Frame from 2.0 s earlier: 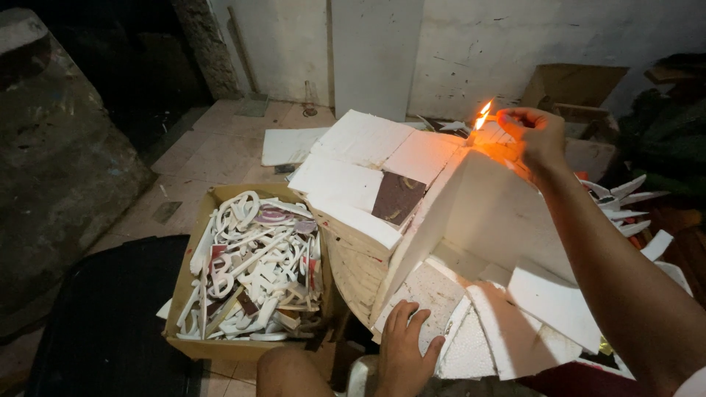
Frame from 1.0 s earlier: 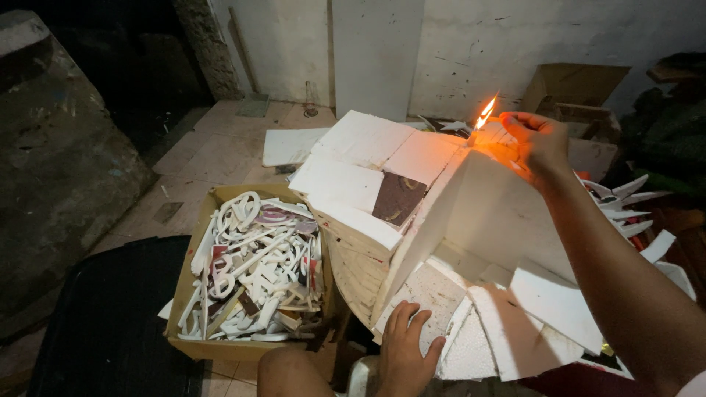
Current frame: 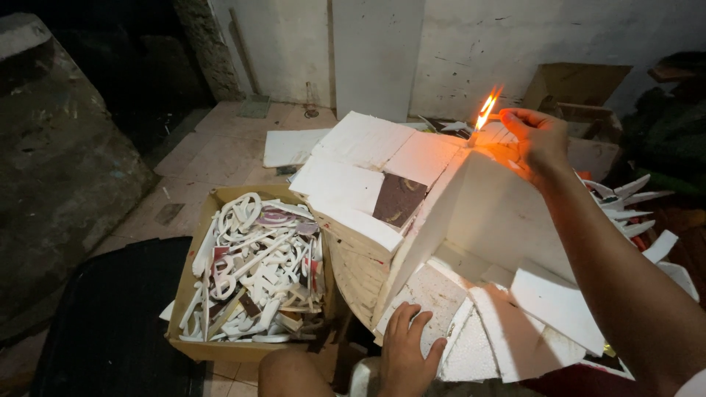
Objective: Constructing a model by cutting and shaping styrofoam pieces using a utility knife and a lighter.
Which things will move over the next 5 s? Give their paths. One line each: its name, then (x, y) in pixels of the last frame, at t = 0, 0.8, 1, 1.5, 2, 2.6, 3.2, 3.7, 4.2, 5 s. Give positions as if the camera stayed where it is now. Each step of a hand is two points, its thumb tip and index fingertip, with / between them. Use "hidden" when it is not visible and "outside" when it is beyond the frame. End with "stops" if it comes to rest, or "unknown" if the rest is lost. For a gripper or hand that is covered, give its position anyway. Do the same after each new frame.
short glue stick with burnt tip: (494, 117) (501, 111) (503, 109) (548, 143) (606, 289) (540, 279) (493, 305) stops
left hand: (441, 343)/(431, 318) (441, 344)/(431, 320) (441, 342)/(430, 318) (441, 340)/(430, 316) (439, 338)/(429, 313) (461, 333)/(433, 302) (466, 319)/(445, 285) (458, 298)/(468, 277) (463, 322)/(469, 284) (465, 319)/(473, 285)
right hand: (510, 118)/(505, 113) (514, 113)/(513, 109) (518, 111)/(516, 108) (574, 146)/(571, 145) (638, 297)/(636, 280) (560, 287)/(557, 287) (502, 312)/(505, 307) (505, 308)/(503, 309) (510, 309)/(507, 312) (504, 308)/(501, 312)

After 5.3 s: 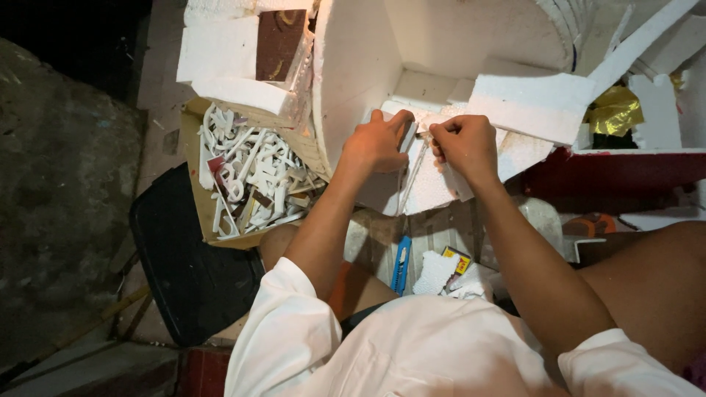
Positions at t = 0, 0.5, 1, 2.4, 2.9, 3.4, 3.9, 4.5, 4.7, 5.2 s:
short glue stick with burnt tip: (425, 135) (423, 135) (420, 137) (423, 141) (422, 136) (422, 130) (429, 135) (484, 149) (508, 153) (573, 190)
left hand: (400, 158)/(407, 119) (399, 159)/(408, 120) (399, 156)/(406, 120) (399, 158)/(408, 120) (401, 158)/(408, 119) (399, 156)/(408, 119) (404, 155)/(405, 108) (424, 169)/(408, 123) (424, 173)/(407, 123) (403, 159)/(403, 128)
right hand: (435, 131)/(435, 139) (434, 130)/(437, 142) (429, 140)/(433, 145) (435, 145)/(435, 142) (434, 138)/(435, 140) (437, 130)/(438, 136) (440, 136)/(448, 140) (505, 155)/(503, 153) (531, 156)/(532, 153) (601, 189)/(595, 200)

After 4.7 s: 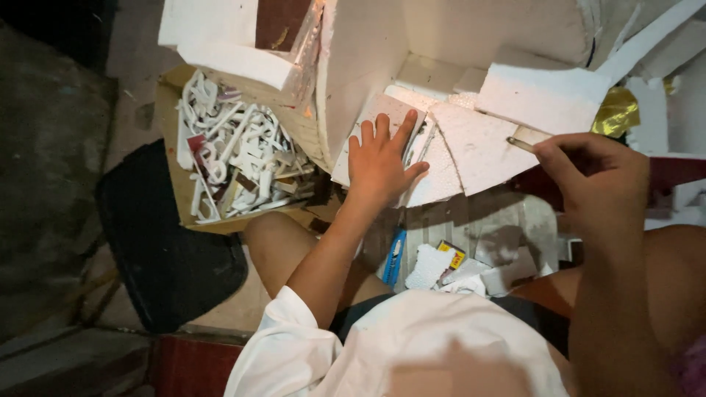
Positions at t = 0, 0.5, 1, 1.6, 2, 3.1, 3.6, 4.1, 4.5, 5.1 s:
short glue stick with burnt tip: (521, 144) (584, 185) (547, 200) (516, 224) (511, 221) (501, 223) stops
small squarish styrofoam piece: (504, 245) (504, 245) (504, 245) (504, 245) (504, 245) (504, 245) (504, 245) (504, 245) (501, 246) (487, 261)
left hand: (425, 163)/(410, 109) (406, 147)/(407, 114) (444, 256)/(443, 252) (449, 267)/(443, 263) (446, 264)/(440, 266) (445, 263)/(441, 266) (443, 265)/(440, 267) (424, 259)/(424, 248) (437, 267)/(428, 245) (438, 253)/(431, 246)
right hand: (544, 149)/(545, 146) (612, 185)/(605, 197) (571, 203)/(566, 201) (533, 232)/(530, 222) (524, 227)/(525, 219) (617, 204)/(575, 219) (577, 216)/(531, 228) (515, 272)/(521, 235) (508, 265)/(522, 245) (509, 257)/(508, 242)

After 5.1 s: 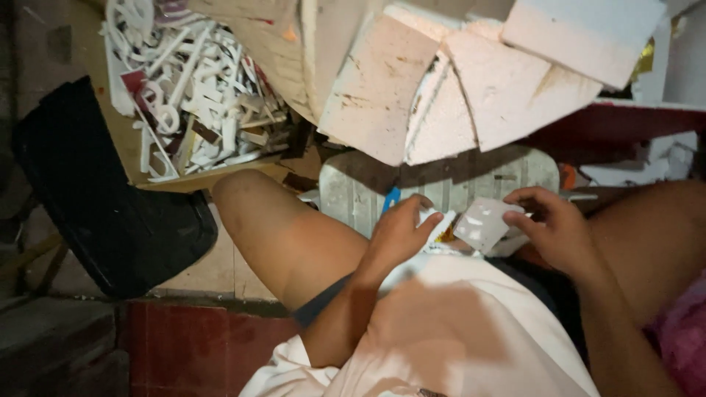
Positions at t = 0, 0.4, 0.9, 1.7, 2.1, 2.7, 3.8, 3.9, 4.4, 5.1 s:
small squarish styrofoam piece: (487, 224) (446, 181) (450, 159) (453, 148) (443, 144) (451, 144) (371, 213) (340, 208) (306, 213) (296, 209)
blue utility knife: (390, 202) (390, 202) (390, 202) (390, 202) (390, 202) (390, 202) (390, 202) (390, 202) (363, 227) (336, 212)
jagged white styrofoam scrap: (435, 226) (425, 241) (425, 232) stops
left hand: (437, 217)/(426, 208) (433, 201)/(437, 198) (435, 179)/(439, 183) (412, 135)/(408, 126) (431, 179)/(420, 124) (435, 178)/(465, 120) (377, 220)/(371, 212) (346, 215)/(339, 210) (315, 212)/(309, 205) (308, 207)/(306, 210)
right hand: (510, 220)/(509, 204) (486, 172)/(490, 138) (491, 189)/(495, 160) (467, 172)/(460, 173) (452, 170)/(453, 176) (443, 173)/(446, 187) (541, 213)/(540, 194) (542, 201)/(543, 189) (374, 223)/(397, 229) (367, 226)/(383, 217)

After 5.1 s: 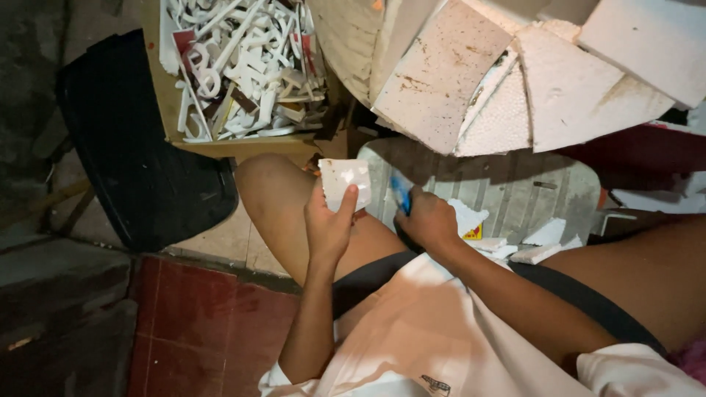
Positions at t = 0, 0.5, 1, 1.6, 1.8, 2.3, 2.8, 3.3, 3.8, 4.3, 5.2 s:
small squarish styrofoam piece: (345, 184) (345, 180) (349, 181) (356, 187) (333, 174) (415, 206) (417, 205) (507, 156) (507, 138) stops
blue utility knife: (400, 193) (391, 189) (389, 192) (412, 217) (440, 237) (491, 187) (534, 194) (581, 191) (586, 174) (581, 177) (623, 223)
left hand: (351, 184)/(346, 187) (344, 180)/(343, 183) (347, 181)/(348, 186) (351, 184)/(355, 186) (328, 175)/(328, 171) (415, 209)/(416, 202) (410, 208)/(416, 207) (502, 173)/(470, 143) (490, 172)/(493, 134) (492, 173)/(503, 123) (489, 178)/(515, 124)
right hand: (400, 212)/(416, 205) (395, 202)/(386, 167) (398, 207)/(386, 170) (421, 234)/(409, 195) (433, 249)/(427, 210) (447, 203)/(451, 196) (476, 207)/(484, 197) (508, 186)/(520, 178) (501, 160)/(519, 163) (514, 158)/(523, 168) (550, 206)/(555, 205)

